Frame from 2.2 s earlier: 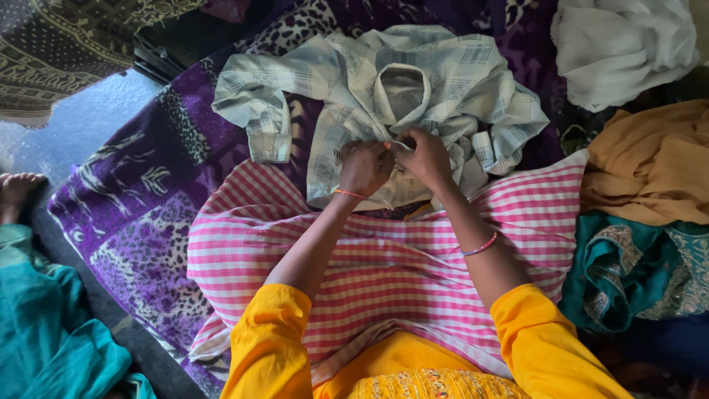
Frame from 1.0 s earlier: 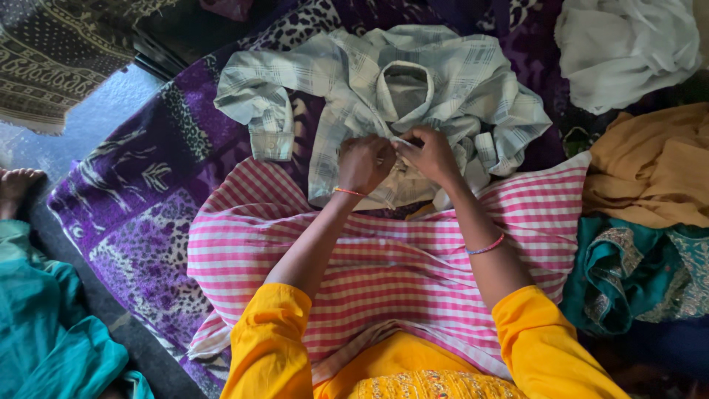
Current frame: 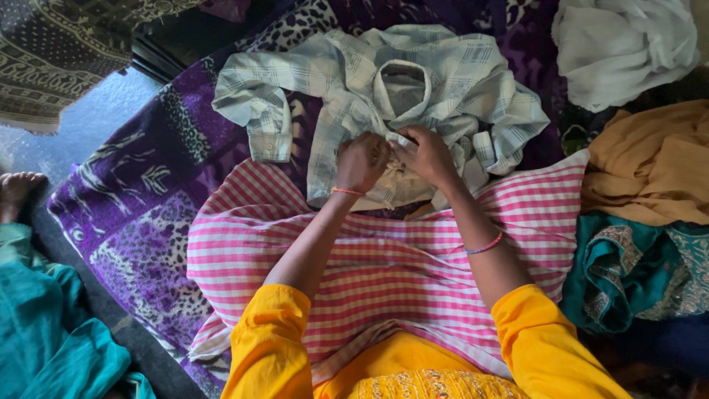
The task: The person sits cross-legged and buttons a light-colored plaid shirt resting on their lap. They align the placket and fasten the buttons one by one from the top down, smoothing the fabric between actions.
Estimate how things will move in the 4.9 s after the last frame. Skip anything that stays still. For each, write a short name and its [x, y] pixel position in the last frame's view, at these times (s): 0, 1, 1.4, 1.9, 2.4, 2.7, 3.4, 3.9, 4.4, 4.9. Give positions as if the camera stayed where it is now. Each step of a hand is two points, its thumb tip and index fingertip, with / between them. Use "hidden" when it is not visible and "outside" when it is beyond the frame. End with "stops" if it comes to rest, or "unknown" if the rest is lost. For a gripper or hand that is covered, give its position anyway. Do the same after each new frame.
left hand: [386, 148]/[384, 146] [388, 146]/[385, 146] [389, 148]/[386, 149] [391, 140]/[387, 129] [394, 145]/[391, 133] [393, 149]/[393, 134] [384, 142]/[384, 139] [385, 145]/[385, 137] [387, 149]/[389, 135] [387, 152]/[390, 141]

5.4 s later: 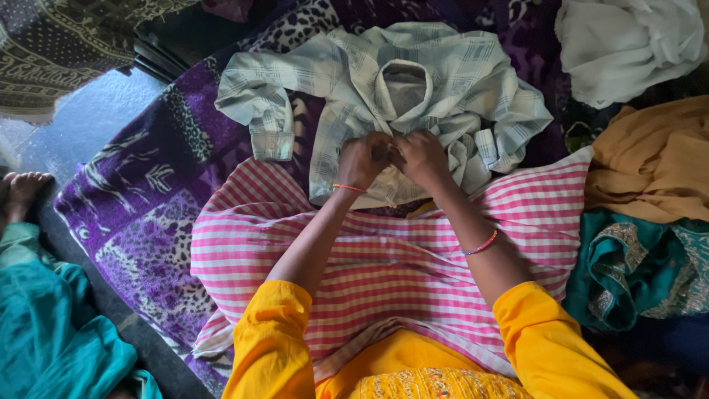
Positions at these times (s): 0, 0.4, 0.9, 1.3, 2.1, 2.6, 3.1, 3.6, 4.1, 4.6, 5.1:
left hand: [390, 158]/[389, 140] [390, 150]/[387, 134] [391, 150]/[387, 135] [393, 155]/[388, 139] [383, 150]/[394, 138] [381, 143]/[384, 137] [378, 138]/[379, 135] [381, 139]/[381, 136] [379, 138]/[379, 134] [380, 138]/[380, 133] [388, 147]/[384, 133]

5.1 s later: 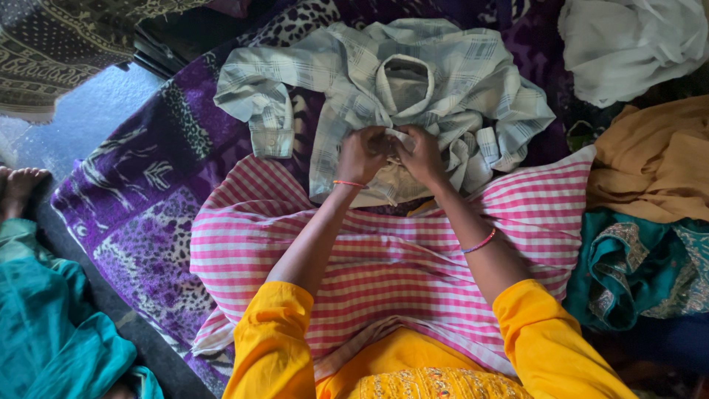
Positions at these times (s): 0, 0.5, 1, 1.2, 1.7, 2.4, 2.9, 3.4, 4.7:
right hand: [393, 141]/[396, 131] [394, 144]/[393, 134] [392, 142]/[394, 137] [392, 139]/[392, 139] [393, 147]/[397, 133] [395, 143]/[396, 137] [390, 155]/[399, 143] [386, 156]/[396, 148] [393, 146]/[398, 139]

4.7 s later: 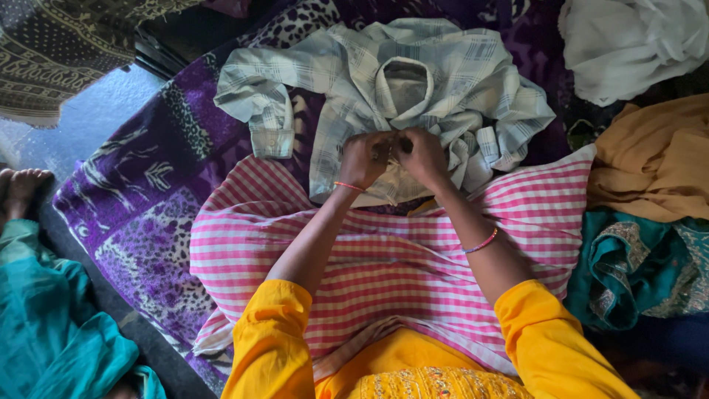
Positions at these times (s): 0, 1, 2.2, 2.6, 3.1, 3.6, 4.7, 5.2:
light plaid shirt: [394, 106] [394, 108] [401, 104] [401, 104] [400, 87] [433, 97] [401, 62] [398, 70]
left hand: [385, 146]/[393, 132] [337, 122]/[345, 107] [363, 102]/[350, 56] [359, 70]/[359, 75] [280, 9]/[280, 10] [296, 110]/[294, 86] [413, 162]/[427, 102] [282, 96]/[279, 84]
right hand: [394, 146]/[399, 139] [451, 112]/[463, 93] [462, 86]/[472, 53] [475, 69]/[469, 51] [523, 32]/[521, 36] [604, 96]/[623, 80] [433, 142]/[442, 110] [538, 92]/[552, 76]

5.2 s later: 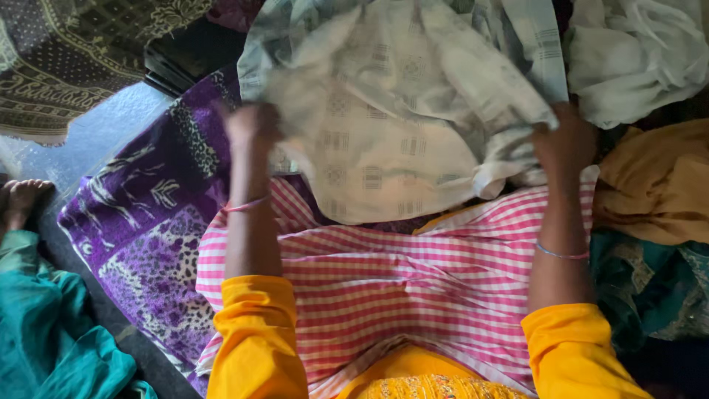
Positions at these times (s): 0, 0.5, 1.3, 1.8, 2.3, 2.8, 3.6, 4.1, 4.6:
light plaid shirt: [401, 100] [396, 103] [400, 110] [400, 129] [403, 126] [405, 118] [406, 122] [408, 121] [407, 110]
left hand: [287, 122]/[285, 111] [373, 208]/[400, 172] [341, 195]/[349, 185] [385, 219]/[393, 204] [368, 136]/[350, 98] [408, 119]/[400, 92] [365, 77]/[356, 59] [394, 85]/[391, 75] [377, 70]/[373, 53]
right hand: [538, 124]/[552, 109] [435, 213]/[428, 178] [469, 205]/[468, 201] [444, 225]/[434, 204] [400, 130]/[410, 99] [406, 120]/[414, 92] [433, 88]/[441, 67] [406, 95]/[409, 78] [439, 77]/[442, 73]

